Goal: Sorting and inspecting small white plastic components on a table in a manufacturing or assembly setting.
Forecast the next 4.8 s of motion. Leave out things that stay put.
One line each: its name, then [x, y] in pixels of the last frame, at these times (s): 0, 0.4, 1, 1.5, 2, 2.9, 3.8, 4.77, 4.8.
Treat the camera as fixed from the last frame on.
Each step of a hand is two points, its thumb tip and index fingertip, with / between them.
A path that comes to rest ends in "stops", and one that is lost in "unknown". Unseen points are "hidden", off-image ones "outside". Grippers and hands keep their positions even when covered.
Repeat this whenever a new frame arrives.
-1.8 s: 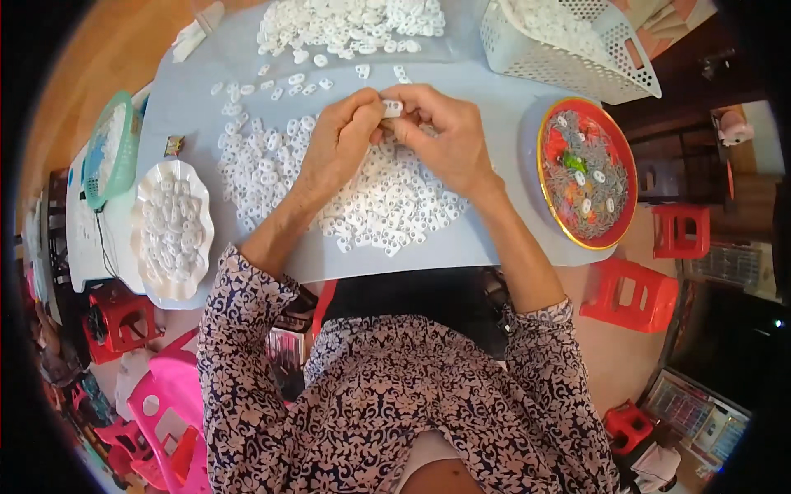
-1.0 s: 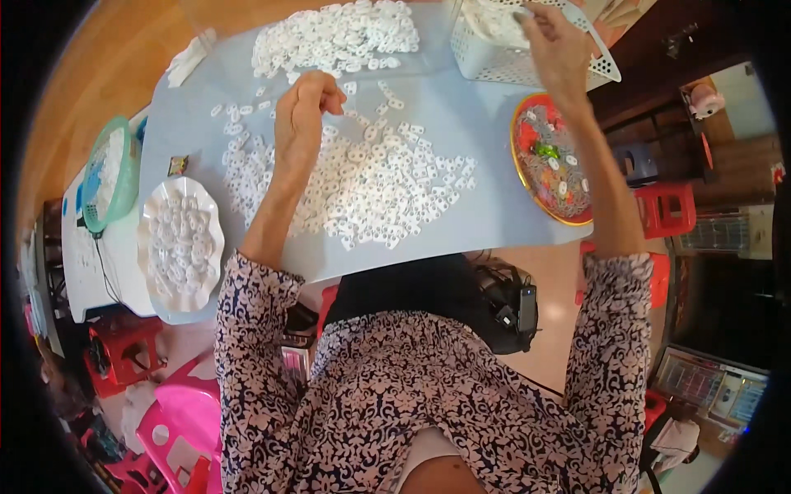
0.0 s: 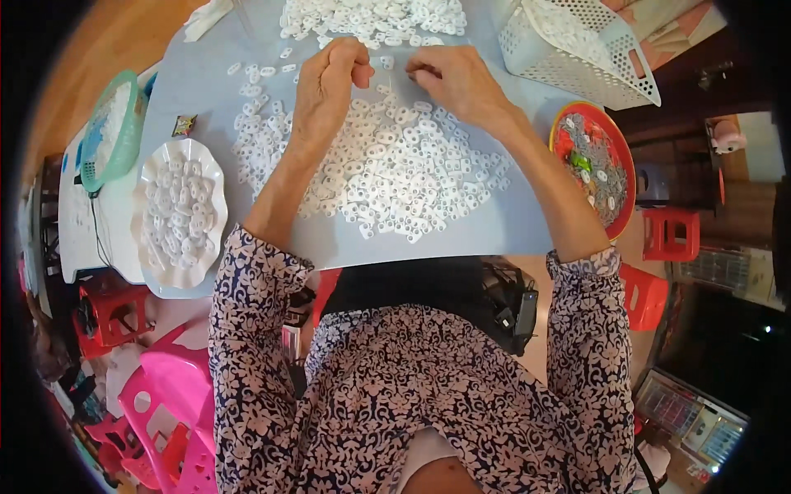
white oval plastic clip half: hidden hidden [392, 57] [396, 64] [399, 65] [386, 74] [387, 80] [408, 87] [404, 87]
small metal spring: hidden hidden hidden hidden hidden hidden hidden [502, 91] [481, 89]
left hand: [351, 44]/[366, 67] [350, 43]/[365, 66] [383, 66]/[390, 70] [385, 64]/[397, 72] [386, 63]/[401, 73] [384, 80]/[393, 90] [379, 81]/[387, 89] [396, 92]/[403, 97] [397, 93]/[403, 99]
right hand: [421, 73]/[418, 68] [391, 88]/[388, 82] [401, 61]/[395, 62] [403, 62]/[398, 64] [409, 62]/[400, 63] [477, 83]/[478, 84] [577, 117]/[578, 112] [534, 104]/[526, 95] [512, 103]/[503, 92]

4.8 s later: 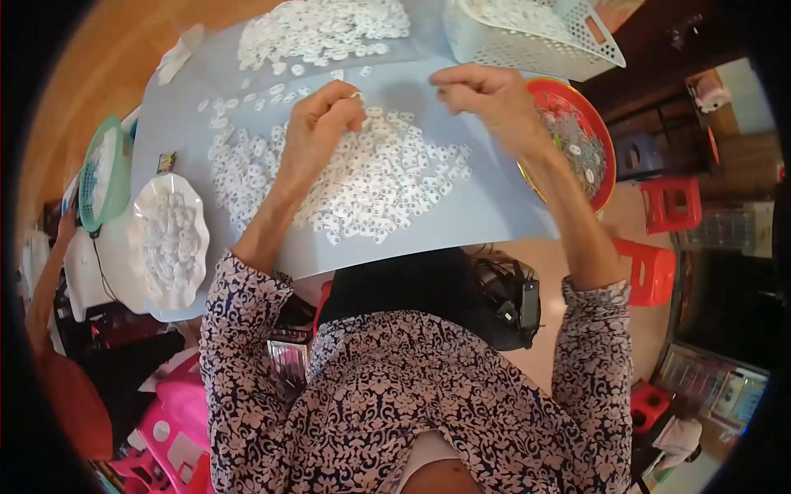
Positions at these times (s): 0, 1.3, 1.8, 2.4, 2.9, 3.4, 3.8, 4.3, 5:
white oval plastic clip half: [355, 95] [365, 100] [371, 98] [370, 98] [378, 88] [391, 78] [393, 77] [385, 81] [381, 86]
small metal spring: [433, 83] [375, 98] [377, 98] [375, 97] hidden hidden hidden hidden hidden
left hand: [348, 102]/[356, 107] [362, 107]/[366, 116] [369, 107]/[373, 118] [368, 105]/[373, 113] [361, 94]/[367, 103] [372, 109]/[369, 104] [367, 93]/[367, 94] [371, 89]/[384, 92] [365, 85]/[377, 86]
right hand: [465, 90]/[456, 81] [381, 98]/[373, 81] [382, 97]/[378, 99] [381, 89]/[376, 95] [383, 88]/[379, 94] [397, 79]/[391, 81] [401, 76]/[390, 77] [393, 80]/[384, 83] [393, 85]/[384, 75]

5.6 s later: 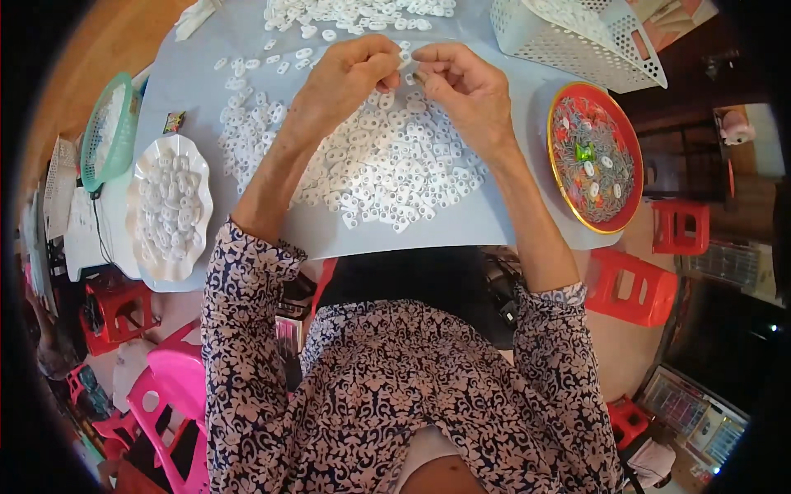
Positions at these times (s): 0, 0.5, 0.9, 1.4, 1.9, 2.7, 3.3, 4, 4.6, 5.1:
left hand: [393, 56]/[401, 68] [392, 58]/[395, 76] [391, 59]/[396, 80] [398, 64]/[401, 83] [403, 55]/[406, 85] [400, 56]/[399, 85] [399, 52]/[400, 80] [398, 58]/[403, 82] [404, 66]/[402, 89] [400, 59]/[396, 84]

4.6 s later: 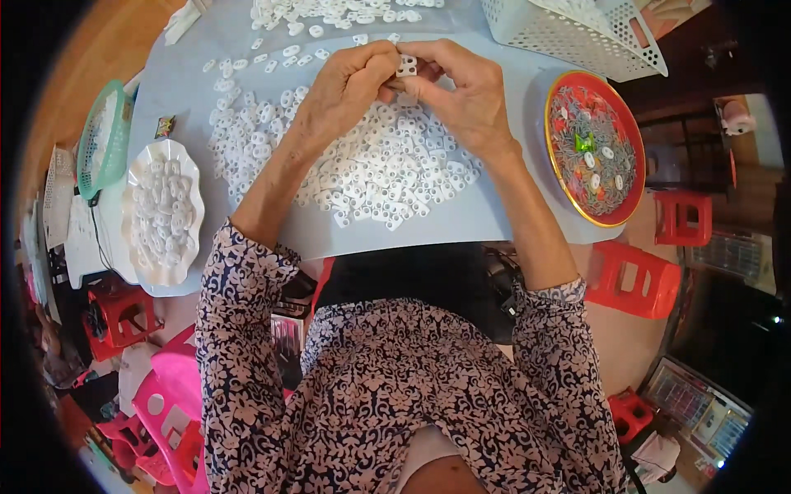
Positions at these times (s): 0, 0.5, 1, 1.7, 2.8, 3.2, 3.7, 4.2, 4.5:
left hand: [394, 60]/[394, 83] [390, 53]/[387, 78] [390, 55]/[388, 82] [402, 59]/[403, 85] [400, 62]/[402, 72] [370, 39]/[378, 54] [316, 13]/[340, 21] [342, 16]/[362, 31] [354, 21]/[370, 38]
right hand: [404, 83]/[403, 51] [410, 72]/[405, 46] [404, 79]/[407, 52] [406, 76]/[419, 63] [421, 62]/[413, 56] [489, 15]/[485, 11] [438, 23]/[430, 17] [406, 41]/[402, 38] [406, 41]/[407, 43]

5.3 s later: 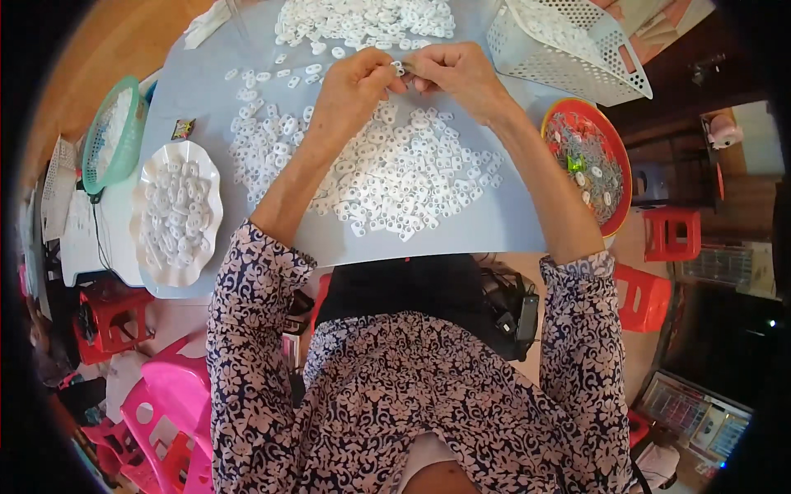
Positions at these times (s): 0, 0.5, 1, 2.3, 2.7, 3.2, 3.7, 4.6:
white oval plastic clip half: [398, 68] [402, 77] [414, 73] [401, 75] [407, 80] [410, 82] [414, 84] [417, 89]
left hand: [392, 70]/[396, 73] [391, 75]/[400, 82] [391, 65]/[408, 80] [390, 79]/[399, 81] [395, 84]/[403, 88] [398, 84]/[405, 90] [401, 87]/[408, 91] [414, 92]/[420, 93]
right hand: [412, 66]/[409, 78] [410, 73]/[406, 79] [421, 76]/[413, 65] [558, 123]/[557, 122] [556, 121]/[557, 121] [561, 123]/[563, 122] [556, 122]/[562, 120] [438, 87]/[434, 73]

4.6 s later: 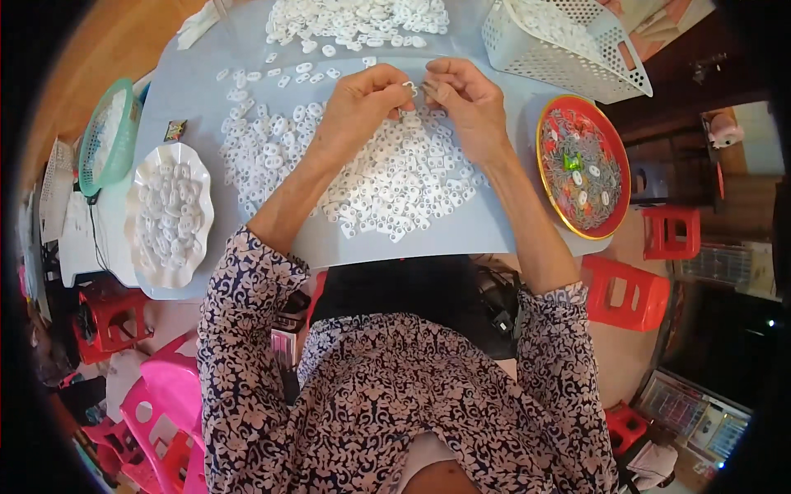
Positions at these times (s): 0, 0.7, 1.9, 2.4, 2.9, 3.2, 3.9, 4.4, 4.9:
white oval plastic clip half: [409, 88] [414, 93] [417, 89] [418, 89] [428, 89] [421, 92] [419, 92] [415, 100] [412, 103]
left hand: [407, 90]/[413, 91] [411, 96]/[416, 103] [416, 98]/[420, 103] [411, 92]/[418, 98] [388, 75]/[392, 81] [375, 122]/[379, 115] [395, 113]/[401, 104] [390, 79]/[402, 85] [396, 90]/[409, 89]
right hand: [432, 85]/[428, 71] [429, 88]/[425, 77] [429, 89]/[423, 97] [431, 86]/[425, 94] [433, 83]/[427, 86] [427, 92]/[420, 89] [427, 94]/[421, 88] [424, 99]/[420, 78] [418, 99]/[409, 90]

